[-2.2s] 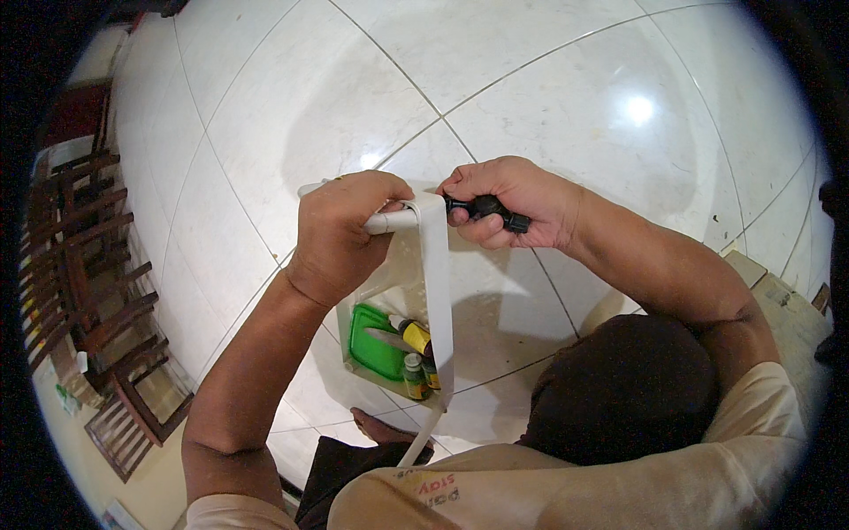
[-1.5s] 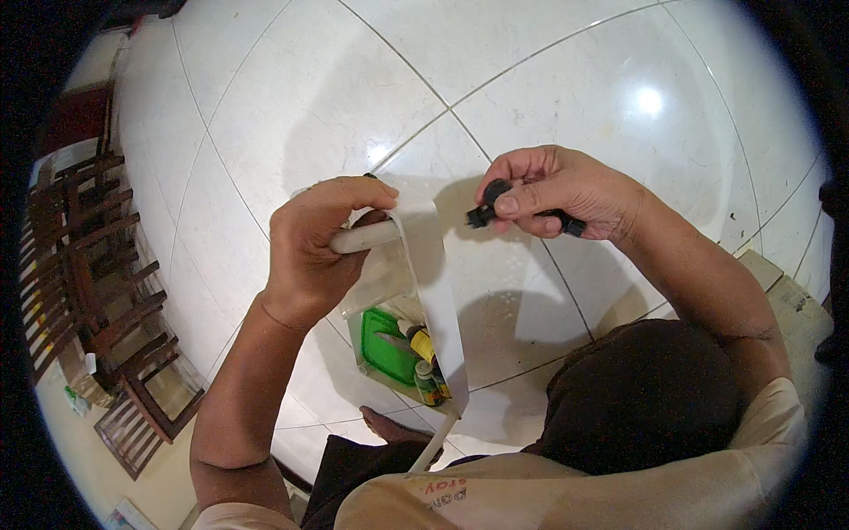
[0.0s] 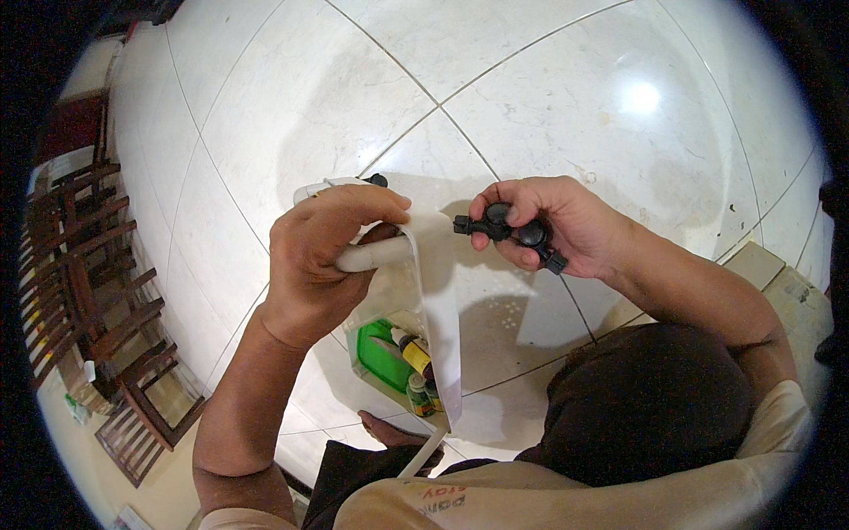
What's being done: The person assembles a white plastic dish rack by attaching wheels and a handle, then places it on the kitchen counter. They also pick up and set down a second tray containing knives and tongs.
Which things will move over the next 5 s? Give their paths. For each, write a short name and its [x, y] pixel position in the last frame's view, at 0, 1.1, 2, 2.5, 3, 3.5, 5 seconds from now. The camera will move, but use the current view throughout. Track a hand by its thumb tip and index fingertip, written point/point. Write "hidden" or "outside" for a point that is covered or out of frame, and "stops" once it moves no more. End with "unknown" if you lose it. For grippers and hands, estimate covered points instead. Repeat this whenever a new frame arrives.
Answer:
white plastic rack tray with its contents: [414, 315] [425, 317] [432, 313] [430, 311] [432, 308] [435, 310] [436, 317]
black caster wheel: [491, 221] [507, 238] [500, 215] [505, 210] [498, 207] [503, 210] [493, 229]
black caster wheel: [537, 241] [550, 253] [547, 247] [545, 253] [555, 245] [562, 252] [532, 246]
left hand: [387, 241]/[401, 213] [404, 239]/[419, 222] [428, 243]/[432, 218] [424, 238]/[428, 216] [414, 230]/[421, 204] [415, 229]/[423, 203] [418, 237]/[432, 213]
right hand: [497, 221]/[476, 214] [482, 235]/[471, 235] [496, 229]/[467, 219] [485, 225]/[468, 224] [495, 230]/[472, 218] [489, 229]/[477, 236] [461, 202]/[499, 245]

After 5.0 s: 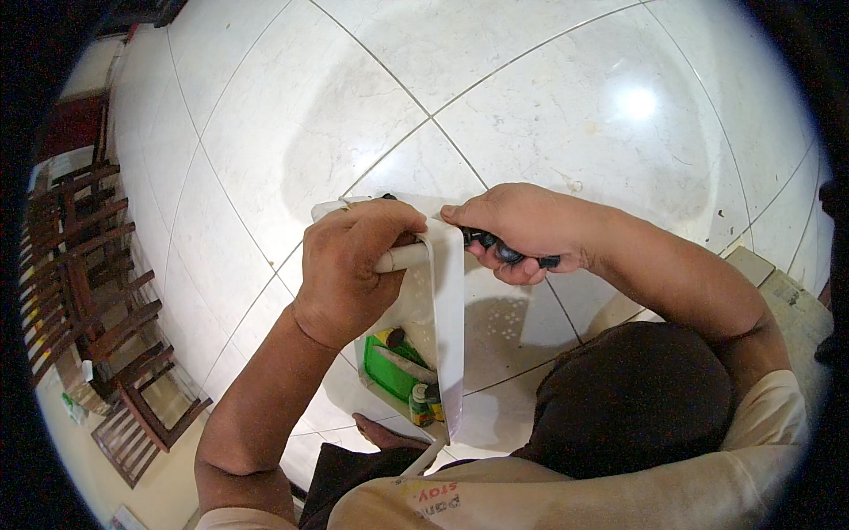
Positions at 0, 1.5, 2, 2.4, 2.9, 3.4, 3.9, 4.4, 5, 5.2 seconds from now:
white plastic rack tray with its contents: [422, 321] [429, 336] [435, 336] [435, 337] [441, 336] [448, 333] [454, 320] [462, 316] [425, 299] [420, 296]
black caster wheel: [478, 237] [478, 248] [482, 245] [486, 219] [490, 233] [496, 225] [505, 224] [500, 207] [495, 191] [497, 171]
black caster wheel: [515, 253] [518, 266] [528, 260] [519, 266] [524, 262] [514, 258] hidden hidden [521, 211] hidden
left hand: [406, 245]/[418, 223] [398, 246]/[415, 220] [401, 248]/[414, 219] [397, 245]/[412, 220] [411, 240]/[424, 217] [424, 229]/[438, 210] [429, 208]/[445, 193] [454, 197]/[460, 188] [470, 169]/[470, 161] [464, 172]/[472, 156]
right hand: [447, 211]/[484, 252] [446, 211]/[476, 255] [465, 221]/[472, 252] [462, 228]/[462, 245] [485, 215]/[471, 232] [491, 189]/[484, 219] [489, 167]/[486, 208] [502, 157]/[495, 191] [489, 165]/[476, 177] [485, 184]/[473, 163]

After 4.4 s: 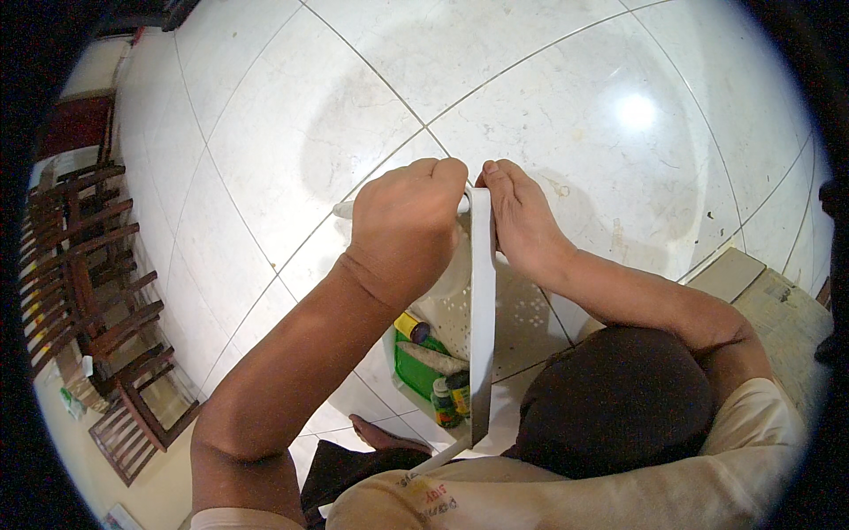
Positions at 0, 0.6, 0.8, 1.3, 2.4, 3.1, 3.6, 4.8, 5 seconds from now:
white plastic rack tray with its contents: [446, 305] [416, 295] [412, 293] [399, 315] [389, 290] [429, 303] [440, 314] [453, 363] [453, 363]
black caster wheel: [488, 209] [484, 193] [485, 174] [538, 270] stops
black caster wheel: hidden [511, 215] hidden hidden [486, 193] [505, 228] [518, 228] [557, 425] [524, 430]
left hand: [443, 200]/[448, 191] [461, 175]/[461, 167] [455, 178]/[463, 163] [434, 201]/[446, 148] [365, 351]/[371, 342] [398, 373]/[412, 372] [438, 392]/[451, 380] [547, 425]/[549, 412] [518, 422]/[527, 418]
right hand: [489, 163]/[484, 195] [480, 172]/[468, 183] [476, 189]/[466, 170] [491, 196]/[493, 154] [476, 213]/[468, 191] [504, 247]/[507, 212] [515, 245]/[515, 223] [541, 430]/[541, 415] [508, 416]/[489, 417]

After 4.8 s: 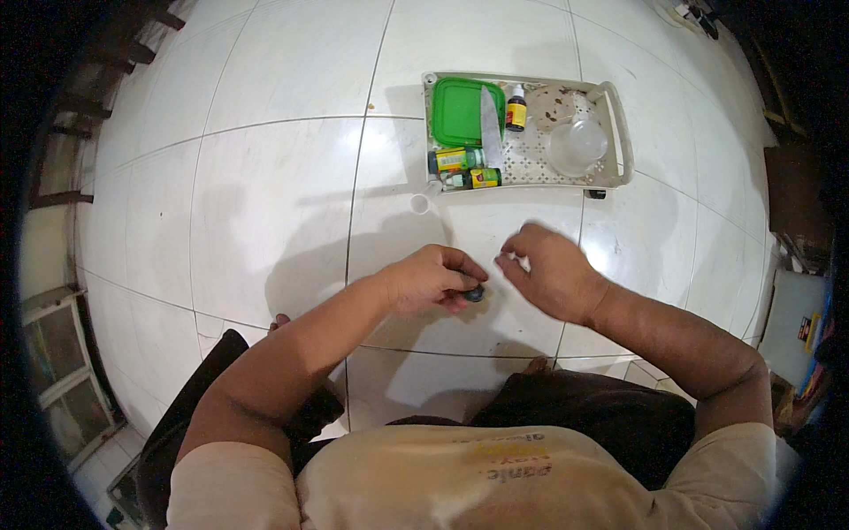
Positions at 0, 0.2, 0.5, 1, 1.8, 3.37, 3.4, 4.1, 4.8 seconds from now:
white plastic rack tray with its contents: [525, 135] [525, 135] [514, 140] [511, 139] [503, 144] [515, 144] [516, 146] [525, 143] [516, 148]
black caster wheel: [472, 291] [410, 265] [405, 231] [403, 207] [418, 197] [435, 197] [437, 197] [441, 193] [413, 192]
left hand: [472, 279]/[480, 274] [424, 251]/[430, 259] [410, 218]/[413, 221] [410, 209]/[414, 206] [434, 204]/[434, 195] [425, 143]/[439, 178] [425, 141]/[440, 177] [428, 141]/[449, 168] [425, 140]/[437, 184]
right hand: [504, 265]/[511, 256] [478, 221]/[471, 197] [440, 207]/[442, 195] [424, 193]/[437, 194] [427, 178]/[438, 181] [423, 149]/[442, 166] [423, 148]/[441, 165] [427, 145]/[446, 161] [423, 177]/[435, 181]

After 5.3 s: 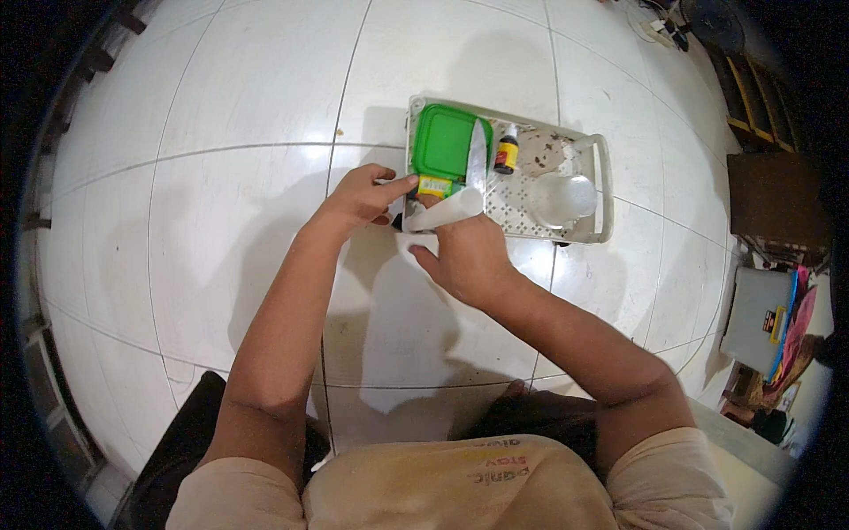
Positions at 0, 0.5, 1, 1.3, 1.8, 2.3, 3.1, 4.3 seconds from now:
white plastic rack tray with its contents: [507, 172] [511, 173] [521, 167] [508, 178] [513, 174] [513, 183] [510, 335] outside
left hand: [414, 174]/[399, 186] [406, 126]/[430, 152] [427, 120]/[438, 140] [408, 135]/[425, 150] [417, 128]/[421, 137] [416, 136]/[415, 145] [362, 350]/[382, 330] outside
right hand: [423, 251]/[429, 214] [635, 169]/[605, 197] [628, 165]/[573, 184] [621, 176]/[568, 189] [617, 179]/[572, 187] [619, 187]/[583, 185] [634, 329]/[601, 319] outside

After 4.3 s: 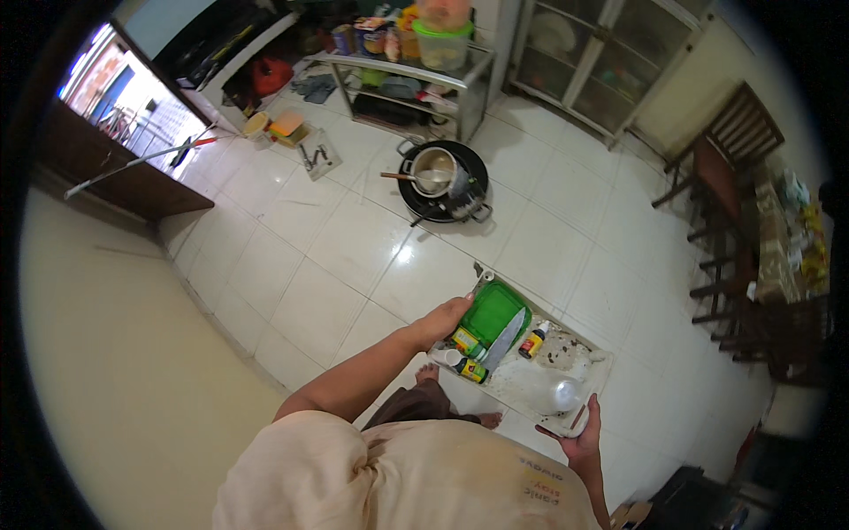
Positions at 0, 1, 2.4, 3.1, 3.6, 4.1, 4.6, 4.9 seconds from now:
white plastic rack tray with its contents: [524, 355] [285, 242] [205, 73] [222, 43] [223, 28] [226, 25] [257, 8] outside
left hand: [472, 294]/[481, 312] [224, 258]/[238, 253] [162, 99]/[171, 98] [178, 68]/[185, 67] [182, 49]/[190, 48] [190, 44]/[196, 44] [227, 23]/[233, 23] [253, 9]/[260, 10]
right hand: [595, 396]/[568, 386] [338, 202]/[343, 225] [223, 33]/[224, 56] [238, 10]/[239, 27] [237, 1]/[238, 16] outside/[242, 13] outside/[277, 1] outside

